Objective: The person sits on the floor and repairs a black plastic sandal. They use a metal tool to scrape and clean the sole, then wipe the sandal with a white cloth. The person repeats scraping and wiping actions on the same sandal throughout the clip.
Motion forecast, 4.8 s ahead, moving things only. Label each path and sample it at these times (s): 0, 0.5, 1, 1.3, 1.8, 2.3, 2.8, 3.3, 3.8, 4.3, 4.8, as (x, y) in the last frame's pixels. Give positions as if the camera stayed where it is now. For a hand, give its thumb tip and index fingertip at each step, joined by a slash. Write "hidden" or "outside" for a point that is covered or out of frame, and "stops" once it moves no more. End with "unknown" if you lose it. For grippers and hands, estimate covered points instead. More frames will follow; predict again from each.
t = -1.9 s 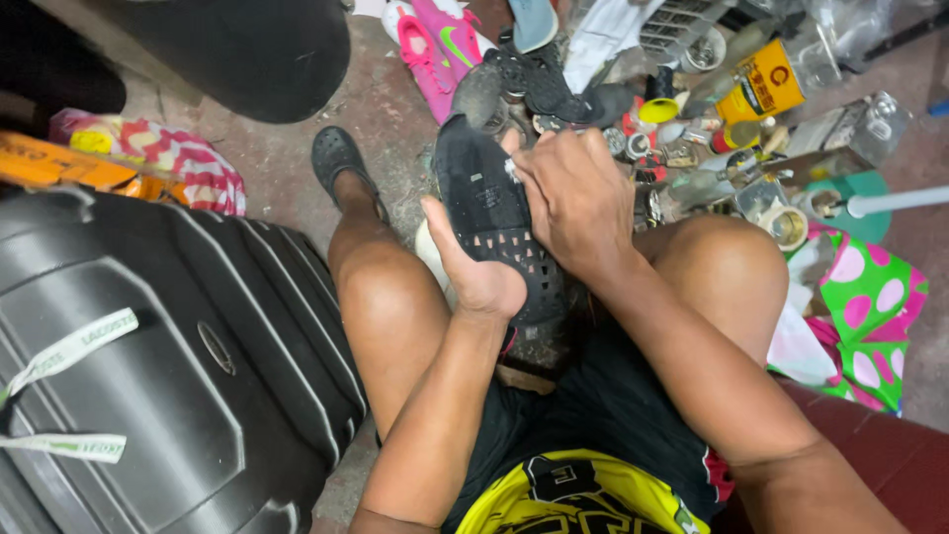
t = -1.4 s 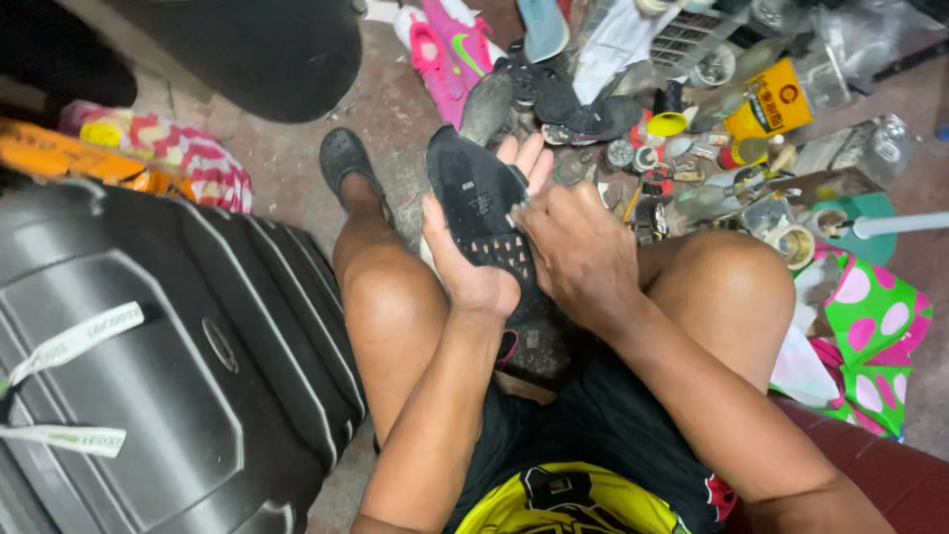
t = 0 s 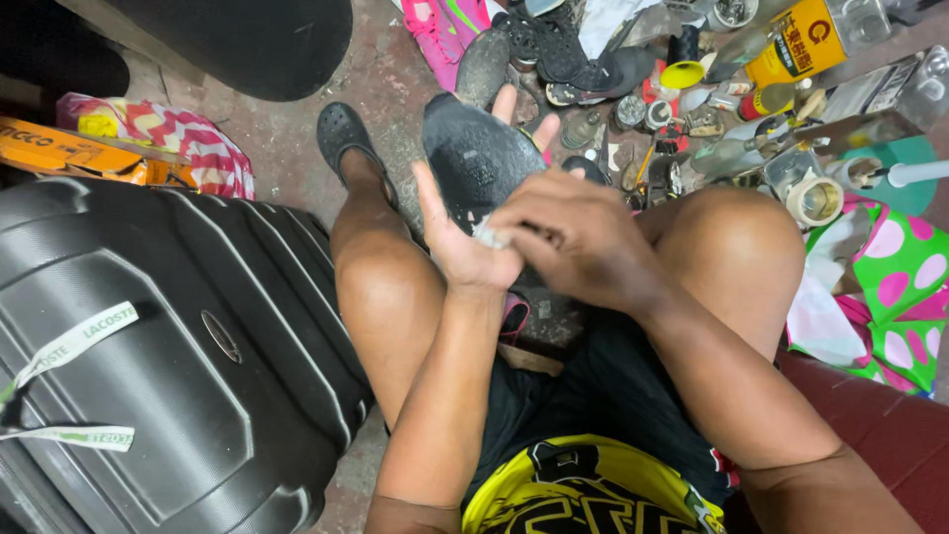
black perforated sandal sole: (486, 178) (496, 164) (481, 186) (508, 157) (460, 185) (491, 177) (508, 171) (504, 178) (498, 181) (483, 172) (570, 137)
small white cloth: (489, 233) (481, 211) (534, 209) (558, 177) (491, 229) (500, 231) (518, 186) (497, 208) (524, 211) (515, 222) (579, 163)
left hand: (413, 164)/(466, 96) (444, 167)/(505, 108) (385, 158)/(446, 92) (403, 167)/(523, 108) (378, 178)/(446, 90) (451, 161)/(504, 110) (475, 172)/(518, 141) (457, 165)/(503, 113) (433, 151)/(460, 86) (415, 147)/(431, 74) (443, 173)/(547, 116)
right hand: (511, 225)/(504, 214) (502, 210)/(496, 198) (544, 211)/(541, 206) (573, 176)/(562, 171) (502, 239)/(503, 224) (507, 243)/(507, 229) (522, 198)/(527, 185) (512, 217)/(510, 205) (534, 224)/(530, 214) (544, 220)/(536, 214) (587, 154)/(592, 143)

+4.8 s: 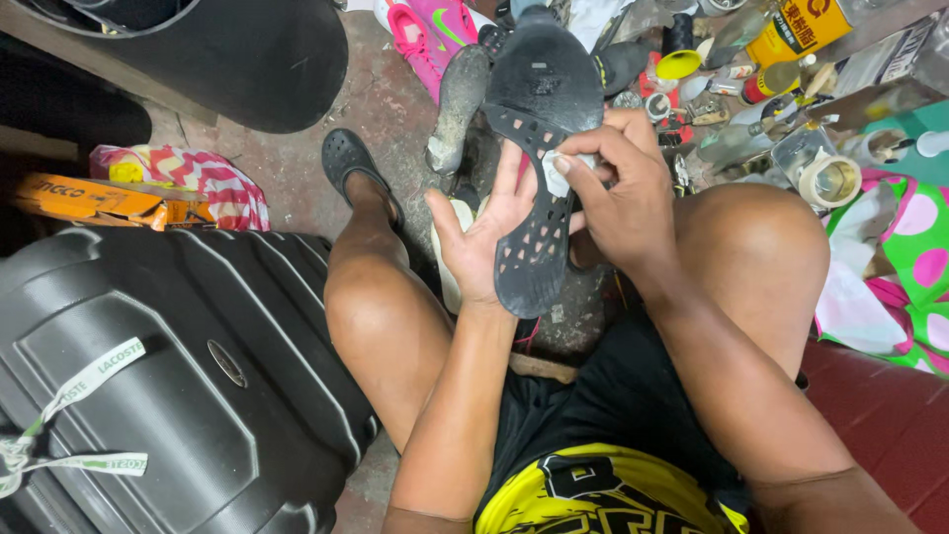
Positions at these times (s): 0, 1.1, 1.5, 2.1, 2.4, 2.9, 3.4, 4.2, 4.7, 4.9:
black perforated sandal sole: (546, 145) (538, 130) (487, 122) (485, 126) (484, 117) (511, 121) (510, 124) (476, 142) stops
small white cloth: (558, 171) (491, 230) (515, 224) (501, 211) (516, 248) (488, 240) (476, 258) (501, 217) (500, 251) (507, 223)
left hand: (421, 194)/(524, 126) (412, 173)/(498, 106) (407, 170)/(454, 91) (422, 189)/(458, 100) (433, 204)/(454, 95) (456, 185)/(478, 106) (456, 181)/(485, 113) (431, 195)/(453, 95) (437, 206)/(455, 97) (440, 214)/(456, 104)
right hand: (565, 160)/(569, 150) (501, 238)/(498, 231) (525, 221)/(521, 211) (508, 228)/(504, 206) (523, 251)/(514, 239) (494, 249)/(491, 232) (490, 264)/(483, 249) (505, 223)/(505, 213) (511, 247)/(501, 240) (518, 221)/(516, 210)

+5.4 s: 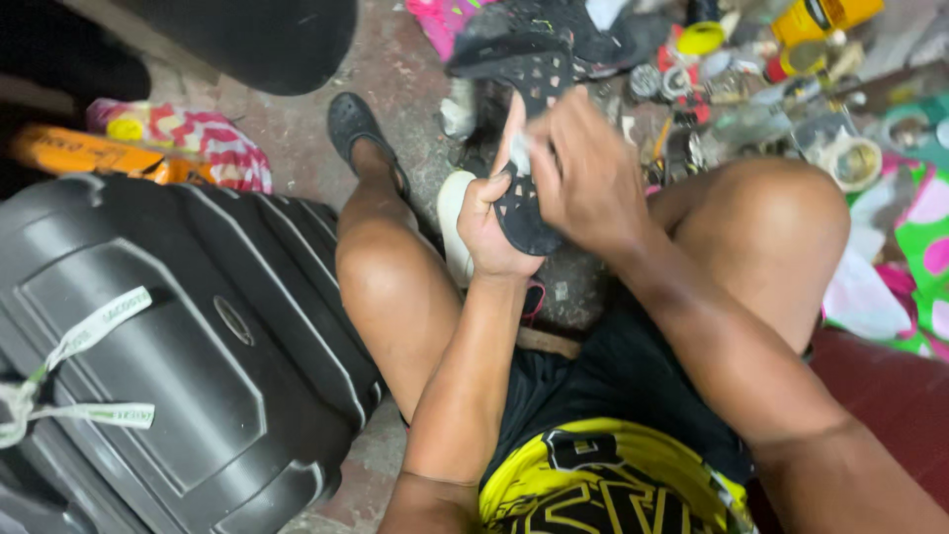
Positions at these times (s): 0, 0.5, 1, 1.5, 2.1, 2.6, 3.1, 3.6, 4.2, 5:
black perforated sandal sole: (534, 92) (515, 118) (482, 120) (437, 121) (492, 123) (478, 115) (479, 149) (471, 165) (493, 145) (494, 128)
small white cloth: (520, 153) (621, 137) (523, 190) (500, 224) (513, 150) (492, 181) (850, 87) (736, 257) stops
left hand: (497, 178)/(523, 91) (525, 164)/(497, 78) (419, 134)/(471, 62) (365, 140)/(402, 61) (459, 139)/(503, 74) (447, 131)/(484, 60) (452, 126)/(447, 62) (489, 136)/(457, 103) (492, 118)/(471, 85) (475, 97)/(478, 76)
right hand: (530, 151)/(535, 139) (625, 123)/(631, 117) (532, 176)/(539, 164) (506, 221)/(505, 206) (520, 159)/(518, 138) (501, 202)/(498, 192) (862, 90)/(862, 98) (680, 234)/(680, 233) (629, 273)/(633, 273) (685, 277)/(704, 278)

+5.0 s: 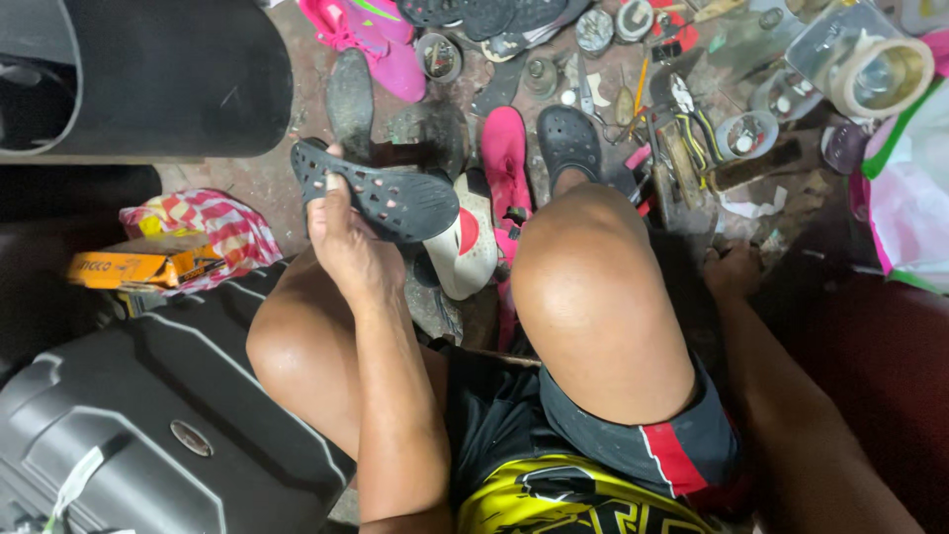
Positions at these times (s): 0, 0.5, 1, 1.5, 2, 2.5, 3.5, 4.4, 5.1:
black perforated sandal sole: (371, 193) (338, 173) (299, 174) (330, 196) (312, 184) (330, 187) (361, 286) (358, 185) (339, 189)
metal scissors: hidden hidden hidden hidden (808, 138) (500, 159) (374, 135) (359, 185) (367, 170)
left hand: (332, 177)/(336, 145) (338, 163)/(333, 184) (273, 186)/(282, 149) (356, 207)/(356, 199) (313, 200)/(333, 187) (336, 200)/(337, 181) (263, 307)/(338, 186) (301, 201)/(317, 127) (281, 208)/(302, 126)
right hand: (701, 238)/(726, 234) (701, 235)/(728, 240) (724, 237)/(738, 245) (705, 225)/(700, 237) (843, 83)/(789, 91) (466, 187)/(470, 151) (379, 191)/(379, 146) (372, 202)/(373, 190) (354, 219)/(345, 207)

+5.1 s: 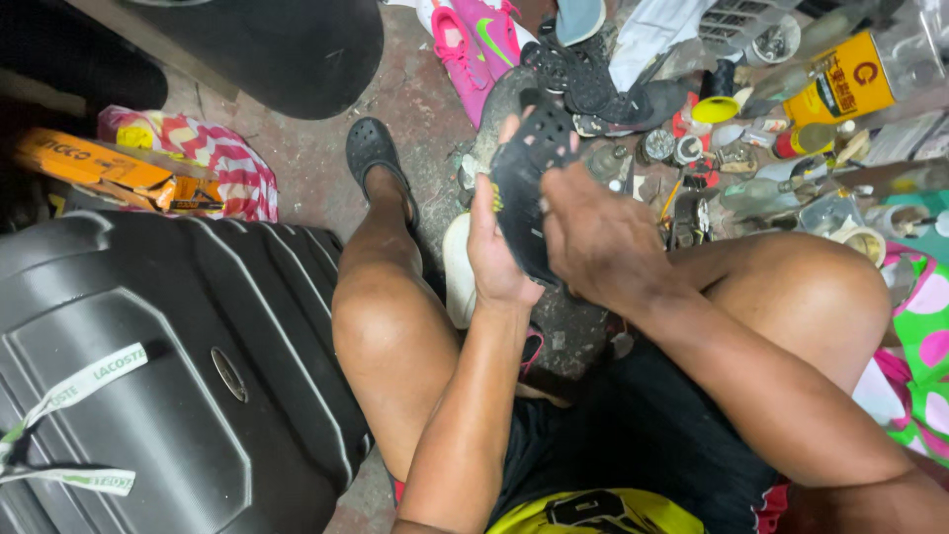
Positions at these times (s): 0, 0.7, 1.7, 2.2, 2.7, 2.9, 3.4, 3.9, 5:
black perforated sandal sole: (528, 178) (520, 171) (506, 175) (510, 168) (527, 185) (519, 184) (523, 184) (523, 181) (504, 174)
metal scissors: (570, 173) (590, 163) (529, 189) (531, 178) hidden hidden hidden (565, 178) (495, 232)
left hand: (475, 172)/(515, 115) (444, 191)/(499, 122) (422, 179)/(500, 118) (435, 176)/(491, 114) (457, 173)/(507, 118) (452, 175)/(502, 120) (454, 175)/(495, 119) (489, 197)/(494, 117) (416, 182)/(510, 150)
right hand: (553, 206)/(555, 193) (577, 177)/(592, 179) (535, 207)/(511, 174) (528, 206)/(510, 168) (541, 204)/(515, 163) (542, 215)/(513, 171) (547, 198)/(521, 160) (559, 192)/(551, 145) (525, 246)/(488, 218)

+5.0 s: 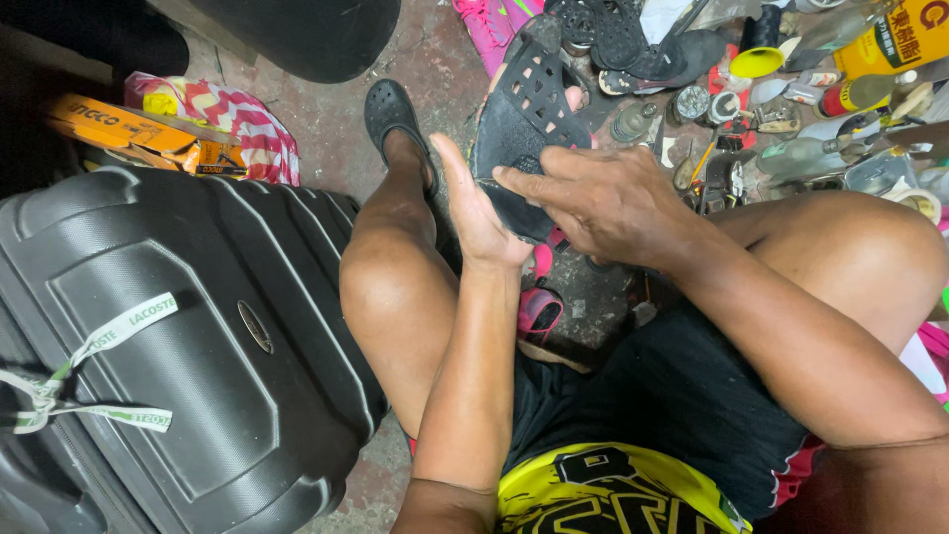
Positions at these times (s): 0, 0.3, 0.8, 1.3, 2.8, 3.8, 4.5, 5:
black perforated sandal sole: (522, 126) (524, 126) (514, 129) (540, 115) (515, 141) (516, 139) (510, 146) (496, 134)
metal scissors: (512, 185) (532, 140) (571, 134) (617, 149) (549, 139) (534, 136) (619, 156) (601, 168)
left hand: (432, 136)/(529, 100) (437, 138)/(526, 90) (413, 145)/(501, 71) (513, 143)/(511, 89) (447, 132)/(501, 59) (457, 137)/(504, 56) (405, 149)/(484, 54) (391, 152)/(477, 54)
right hand: (543, 201)/(504, 171) (544, 171)/(514, 129) (569, 150)/(554, 109) (600, 97)/(603, 98) (568, 172)/(537, 130) (559, 171)/(521, 129) (611, 121)/(595, 118) (553, 165)/(563, 146)

